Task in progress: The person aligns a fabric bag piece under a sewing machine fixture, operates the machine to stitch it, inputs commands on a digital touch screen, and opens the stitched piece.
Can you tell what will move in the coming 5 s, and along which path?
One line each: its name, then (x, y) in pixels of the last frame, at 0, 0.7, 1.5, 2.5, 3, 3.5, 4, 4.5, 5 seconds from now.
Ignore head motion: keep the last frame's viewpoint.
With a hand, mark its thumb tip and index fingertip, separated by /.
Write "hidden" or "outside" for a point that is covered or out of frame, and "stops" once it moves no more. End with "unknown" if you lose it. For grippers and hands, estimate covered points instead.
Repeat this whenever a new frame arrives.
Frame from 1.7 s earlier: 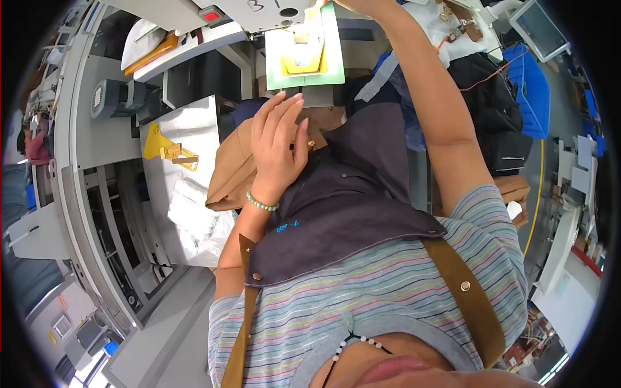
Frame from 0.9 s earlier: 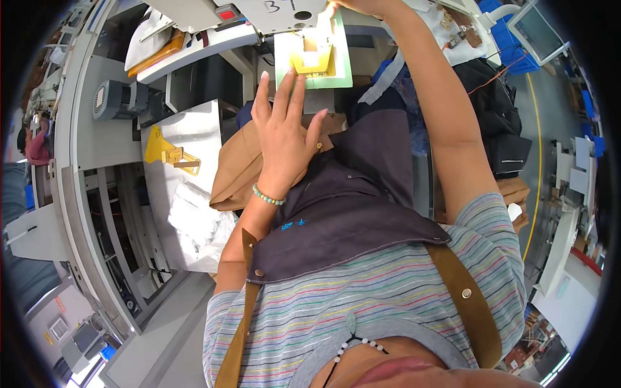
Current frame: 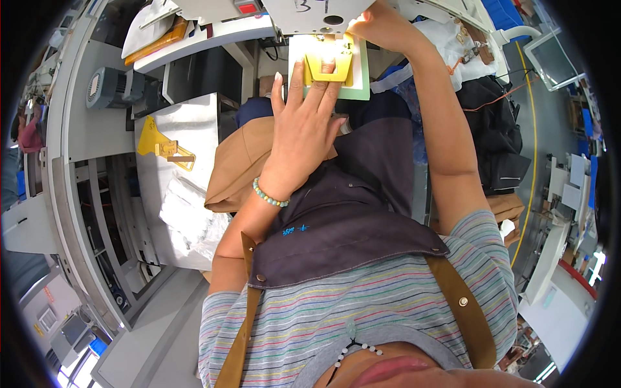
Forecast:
tan fabric zipper bag: (247, 160) (247, 160) (273, 176) (267, 171) (263, 172) (274, 184) (357, 210) (398, 224) (381, 196)
left hand: (338, 119)/(337, 74) (332, 122)/(334, 77) (254, 152)/(249, 147) (241, 183)/(236, 171) (239, 160)/(235, 156) (284, 168)/(286, 145) (346, 187)/(363, 156) (353, 208)/(382, 168) (336, 159)/(349, 144)
right hand: (340, 33)/outside (371, 74)/(350, 57) (365, 89)/(345, 60) (357, 79)/(342, 52) (301, 197)/(286, 186) (305, 198)/(301, 195) (430, 171)/(394, 154) (340, 177)/(346, 174) (326, 154)/(330, 155)

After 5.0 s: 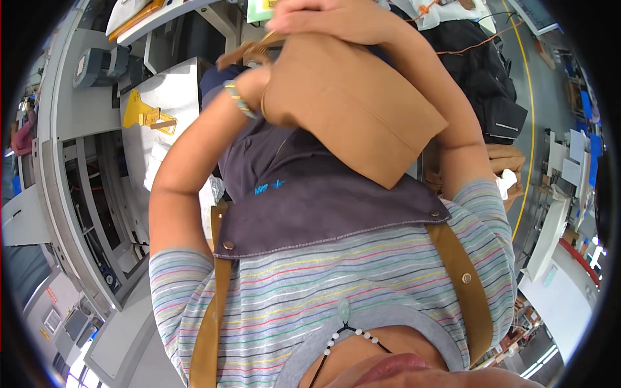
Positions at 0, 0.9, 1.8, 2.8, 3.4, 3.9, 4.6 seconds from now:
tan fabric zipper bag: (349, 102) (292, 95) (290, 101) (261, 107) (253, 138) (248, 126) (299, 90)
left hand: (304, 84)/(319, 72) (278, 40)/(287, 49) (277, 49)/(288, 56) (276, 64)/(276, 56) (301, 108)/(281, 87) (255, 59)/(244, 57) (274, 27)/(280, 34)
right hand: (271, 42)/(282, 53) (292, 77)/(286, 62) (293, 62)/(297, 57) (322, 74)/(296, 82) (194, 149)/(183, 166) (287, 90)/(274, 81) (312, 34)/(315, 35)

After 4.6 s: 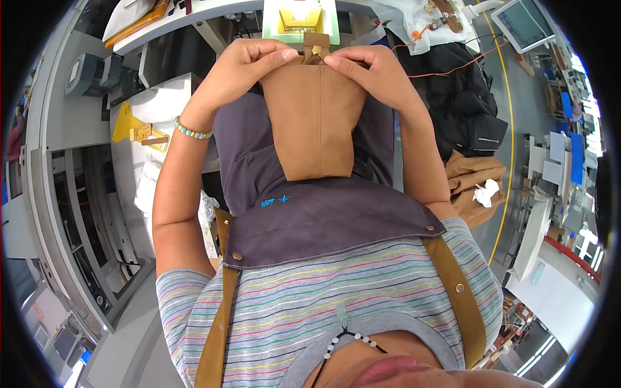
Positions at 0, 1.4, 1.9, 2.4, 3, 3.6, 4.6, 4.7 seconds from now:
tan fabric zipper bag: (312, 116) (307, 82) (301, 70) (277, 61) (287, 60) (307, 62) (298, 63) (297, 63)
left hand: (293, 53)/(295, 60) (278, 36)/(264, 32) (267, 21)/(250, 19) (239, 11)/(234, 13) (353, 28)/(345, 28) (268, 15)/(259, 25) (268, 14)/(265, 19) (268, 14)/(265, 18)
right hand: (328, 64)/(327, 63) (334, 41)/(341, 33) (323, 24)/(335, 17) (302, 14)/(320, 5) (311, 5)/outside outside outside (328, 0)/(327, 2)

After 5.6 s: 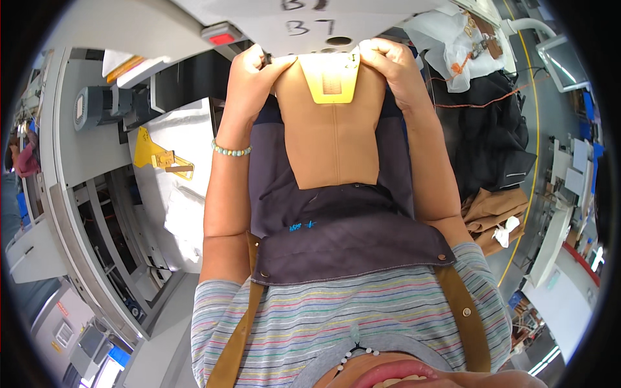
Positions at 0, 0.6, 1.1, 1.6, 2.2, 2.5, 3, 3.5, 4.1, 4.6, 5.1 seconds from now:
left hand: (293, 56)/(278, 67) (297, 57)/(288, 62) (284, 61)/(291, 52) (280, 64)/(279, 64) (281, 61)/(290, 45) (281, 58)/(291, 45) (282, 58)/(289, 47) (307, 81)/(284, 59) (333, 118)/(299, 65) (333, 120)/(296, 65) (332, 118)/(295, 62)
right hand: (356, 52)/(353, 59) (362, 48)/(357, 55) (370, 46)/(356, 48) (370, 49)/(363, 58) (367, 47)/(365, 63) (364, 45)/(366, 64) (365, 44)/(364, 63) (372, 49)/(360, 49) (364, 50)/(354, 55) stops

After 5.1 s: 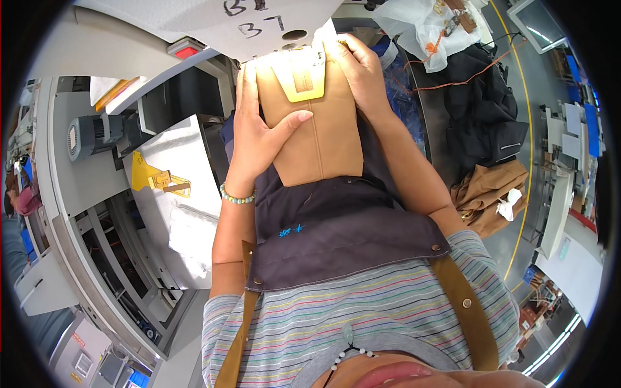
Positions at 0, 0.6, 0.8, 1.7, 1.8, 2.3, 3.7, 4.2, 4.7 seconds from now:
tan fabric zipper bag: (312, 122) (314, 121) (314, 122) (316, 123) (316, 123) (310, 117) (448, 57) (447, 47) (415, 54)
left hand: (311, 113)/(269, 65) (306, 103)/(274, 69) (315, 108)/(276, 70) (313, 113)/(274, 66) (310, 112)/(271, 65) (277, 121)/(280, 112) (289, 107)/(282, 99) (289, 96)/(289, 93) (295, 115)/(292, 94)
right hand: (329, 45)/(323, 49) (332, 44)/(326, 53) (332, 43)/(328, 55) (334, 42)/(331, 56) (334, 43)/(327, 54) (314, 93)/(303, 92) (488, 86)/(414, 14) (509, 91)/(450, 11) (380, 105)/(370, 90)

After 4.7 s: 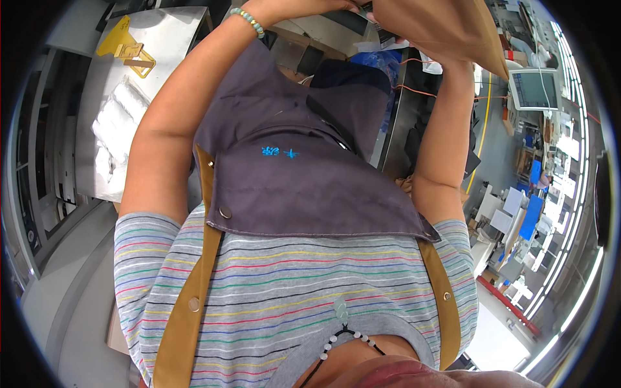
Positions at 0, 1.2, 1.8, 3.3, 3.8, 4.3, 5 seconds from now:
tan fabric zipper bag: (441, 27) (335, 30) (345, 24) (340, 23) stops
left hand: (350, 3)/outside outside (340, 19)/outside unknown
right hand: (408, 34)/(405, 24) (378, 70)/(372, 68) (352, 33)/(389, 9) unknown

